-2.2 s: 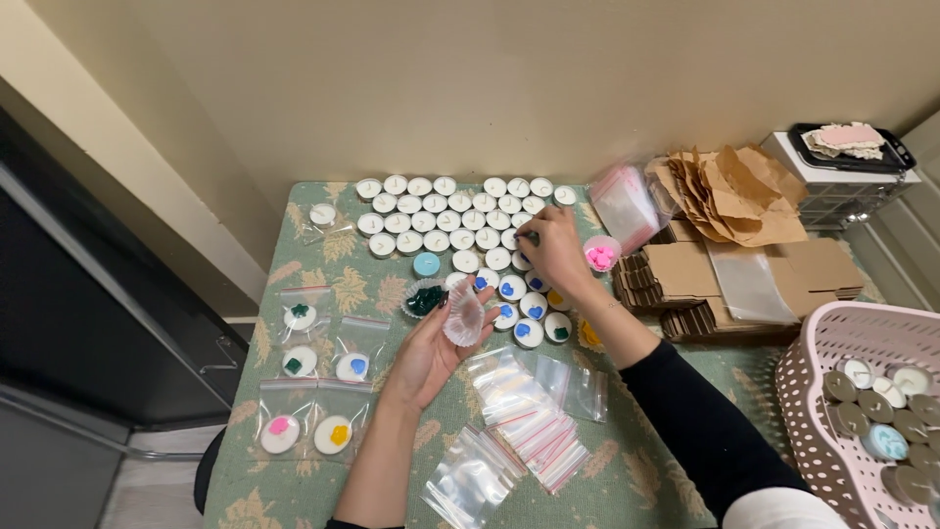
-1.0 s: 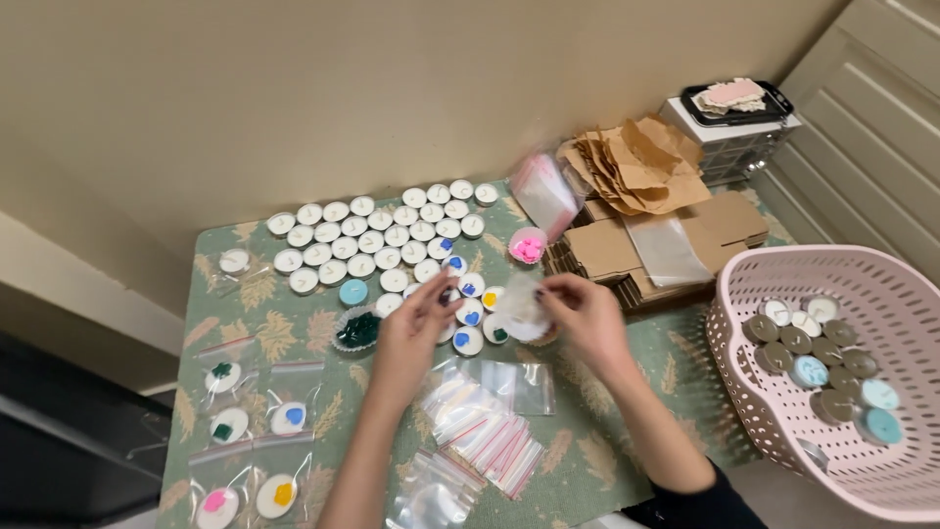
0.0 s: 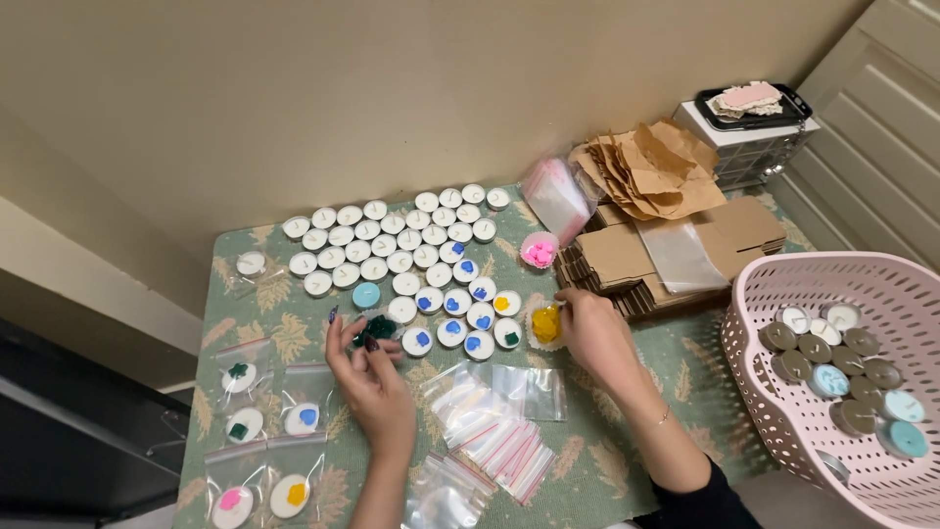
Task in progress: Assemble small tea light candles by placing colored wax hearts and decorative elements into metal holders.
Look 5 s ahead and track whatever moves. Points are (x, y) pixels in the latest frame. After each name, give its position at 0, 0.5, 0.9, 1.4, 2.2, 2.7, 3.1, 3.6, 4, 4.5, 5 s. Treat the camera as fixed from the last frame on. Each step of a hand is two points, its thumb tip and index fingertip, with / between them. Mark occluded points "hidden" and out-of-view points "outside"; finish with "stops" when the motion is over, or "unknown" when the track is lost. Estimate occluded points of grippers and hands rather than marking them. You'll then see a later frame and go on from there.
liner of yellow wax shapes: (546, 325) (535, 328) (534, 325) (539, 332) (490, 326) (459, 324) (458, 328) (450, 342) (437, 350) (442, 349) (446, 357)
left hand: (377, 346)/(336, 316) (388, 349)/(351, 318) (394, 349)/(364, 318) (316, 297)/(307, 264) (452, 310)/(503, 323) (427, 306)/(471, 296) (434, 311)/(456, 300) (435, 320)/(458, 314) (416, 327)/(443, 319) (424, 329)/(446, 322) (430, 336)/(452, 331)
right hand: (564, 307)/(560, 296) (556, 319)/(551, 305) (563, 318)/(554, 310) (568, 327)/(556, 318) (518, 320)/(506, 308) (495, 306)/(480, 292) (471, 322)/(467, 299) (463, 331)/(463, 320) (450, 338)/(443, 320) (452, 339)/(444, 311) (454, 347)/(445, 322)

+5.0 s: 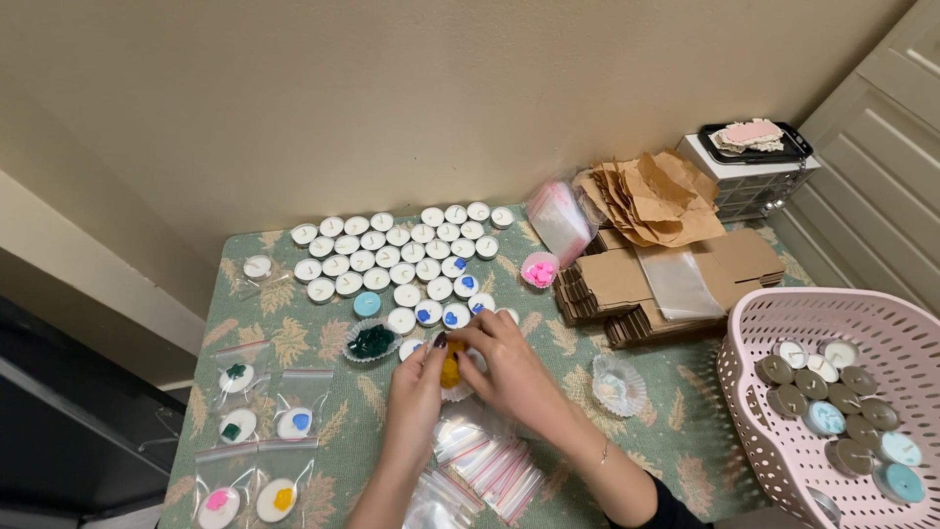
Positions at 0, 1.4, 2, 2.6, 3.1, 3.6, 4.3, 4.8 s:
liner of yellow wax shapes: (452, 370) (462, 381) (449, 380) (408, 412) (409, 403) stops
yellow wax shape: hidden hidden hidden (443, 350) (446, 354) (448, 359) (447, 364) (469, 286)
yellow wax shape: hidden hidden hidden (438, 350) (440, 353) (442, 356) (419, 356) (395, 357)
left hand: (438, 348)/(460, 345) (447, 361)/(446, 330) (430, 357)/(432, 337) (407, 390)/(411, 393) (433, 378)/(426, 351) (448, 371)/(436, 340) (406, 359)/(421, 346) (378, 374)/(374, 357)
right hand: (461, 360)/(455, 336) (471, 353)/(460, 343) (458, 357)/(446, 347) (457, 347)/(447, 349) (457, 360)/(444, 366) (463, 361)/(445, 361) (461, 364)/(447, 361) (478, 297)/(472, 284)

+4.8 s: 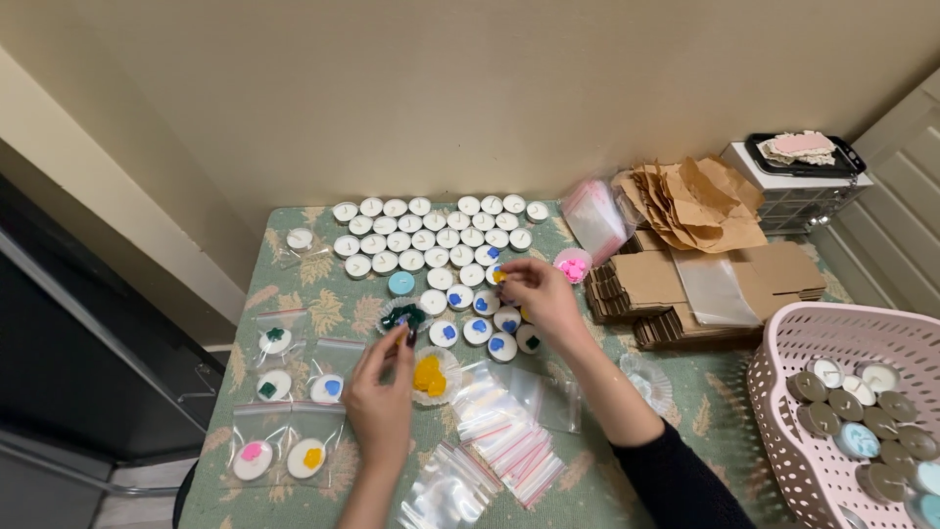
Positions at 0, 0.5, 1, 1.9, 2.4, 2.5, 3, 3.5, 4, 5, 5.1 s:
yellow wax shape: (499, 275) (478, 269) stops
yellow wax shape: (425, 336) (403, 336) hidden hidden hidden hidden (425, 332) (438, 271) stops
left hand: (407, 350)/(405, 334) (408, 351)/(407, 335) (410, 351)/(407, 334) (408, 352)/(408, 335) (408, 352)/(407, 336) (409, 351)/(408, 336) (437, 343)/(417, 320) (442, 281)/(431, 249) (445, 279)/(437, 241) (404, 314)/(392, 280) (402, 316)/(388, 283)
right hand: (507, 286)/(502, 273) (483, 273)/(479, 260) (480, 277)/(474, 267) (483, 271)/(479, 267) (486, 270)/(479, 265) (489, 264)/(482, 258) (531, 284)/(527, 275) (515, 277)/(512, 268) (515, 280)/(512, 274) (504, 288)/(495, 269) (501, 286)/(493, 268)

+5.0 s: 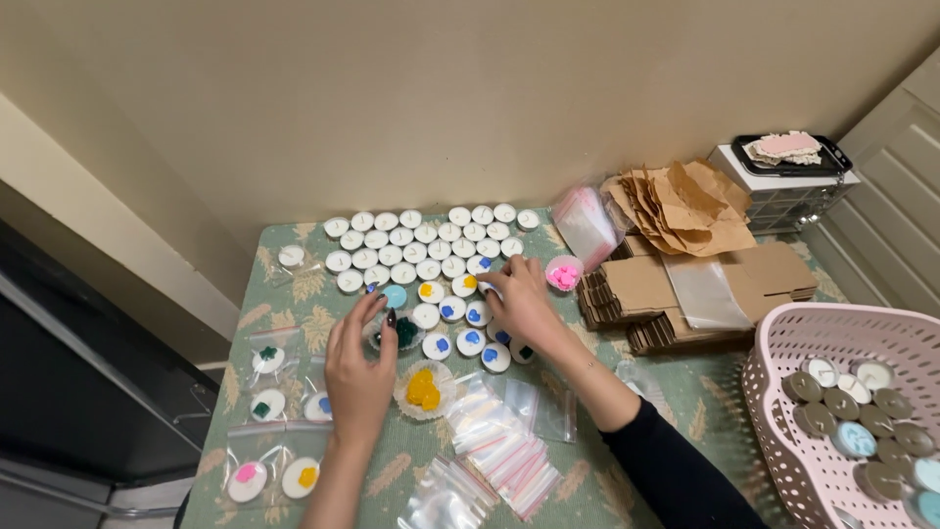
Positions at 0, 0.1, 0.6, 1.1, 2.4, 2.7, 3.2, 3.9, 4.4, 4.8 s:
left hand: (387, 328)/(373, 293) (385, 329)/(369, 297) (404, 327)/(390, 296) (407, 327)/(391, 294) outside (333, 438)/(287, 418) (358, 458)/(328, 431) (359, 460)/(338, 428) (353, 437)/(326, 404) (388, 433)/(351, 400)
right hand: (491, 296)/(481, 277) (487, 294)/(479, 276) (485, 285)/(479, 271) (496, 297)/(480, 271) outside outside (477, 457)/(467, 433) (462, 428)/(456, 408) (435, 451)/(426, 432) (444, 445)/(446, 427)

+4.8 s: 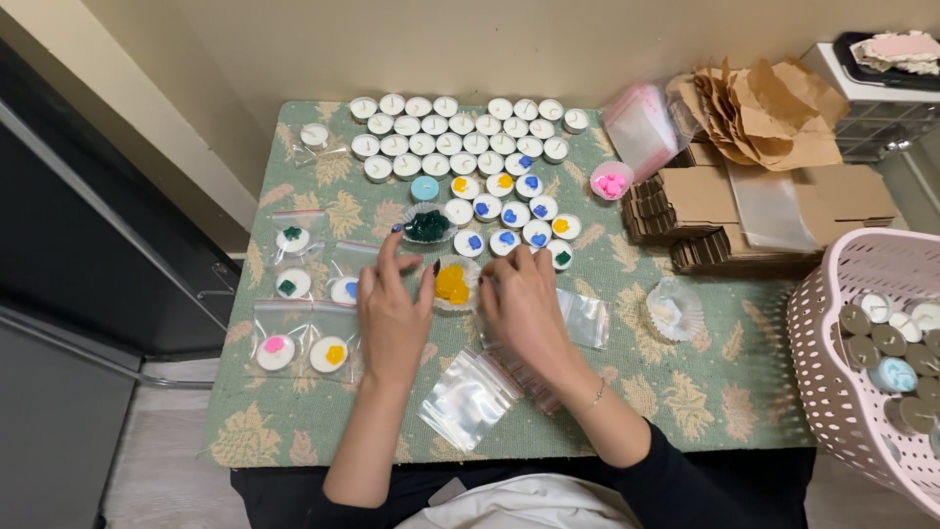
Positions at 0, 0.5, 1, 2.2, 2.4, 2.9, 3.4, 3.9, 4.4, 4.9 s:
light blue tea light: (425, 188) (425, 188) (425, 188) (425, 188) (425, 188) (425, 188) (425, 188) (458, 161) (595, 244) (602, 230)
left hand: (432, 272)/(398, 233) (425, 257)/(385, 210) (404, 225)/(367, 179) (443, 274)/(383, 209) (443, 270)/(383, 203) (453, 240)/(414, 192) (438, 219)/(394, 161) (442, 192)/(409, 146) (576, 285)/(543, 218) (606, 321)/(555, 285)
right hand: (488, 284)/(490, 271) (554, 273)/(553, 257) (592, 235)/(590, 223) (482, 280)/(476, 270) (464, 284)/(466, 261) (491, 284)/(475, 263) (554, 269)/(546, 249) (620, 301)/(613, 284) (574, 246)/(549, 239) (603, 221)/(578, 221)

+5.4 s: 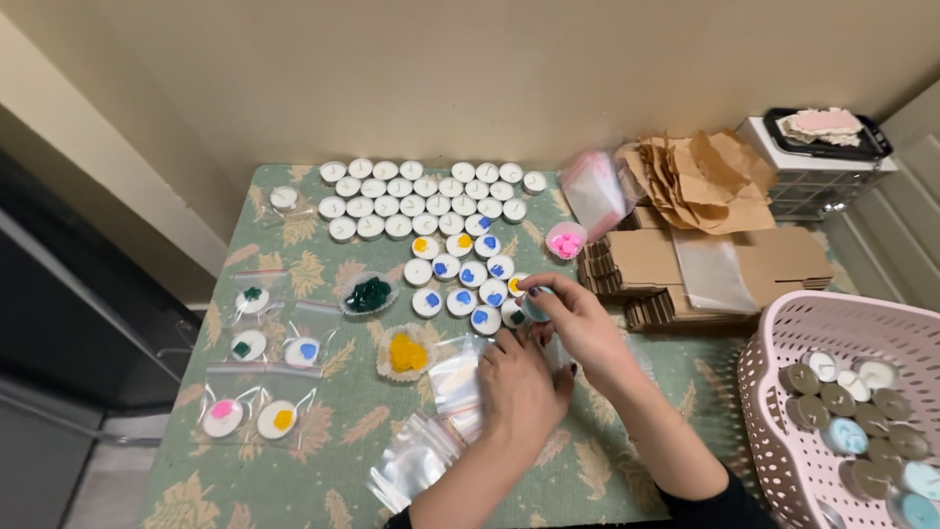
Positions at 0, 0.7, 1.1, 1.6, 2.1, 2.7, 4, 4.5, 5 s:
light blue tea light: (536, 304) (605, 417) (561, 331) (530, 331) (498, 315) (494, 306) (488, 290) (471, 312) (482, 336)
small clear zip bag: hidden hidden hidden (501, 350) (472, 327) (467, 327) (450, 310) (457, 319) (471, 346)
left hand: (573, 377)/(520, 345) (572, 382)/(521, 345) (563, 358)/(540, 348) (478, 329)/(481, 318) (451, 309)/(477, 296) (488, 356)/(456, 270) (460, 335)/(435, 283) (470, 343)/(446, 288) (478, 367)/(464, 312)
right hand: (537, 296)/(522, 289) (605, 428)/(592, 398) (554, 335)/(540, 320) (514, 335)/(506, 323) (469, 330)/(472, 322) (477, 312)/(468, 310) (499, 302)/(480, 266) (482, 324)/(485, 303) (487, 339)/(482, 318)

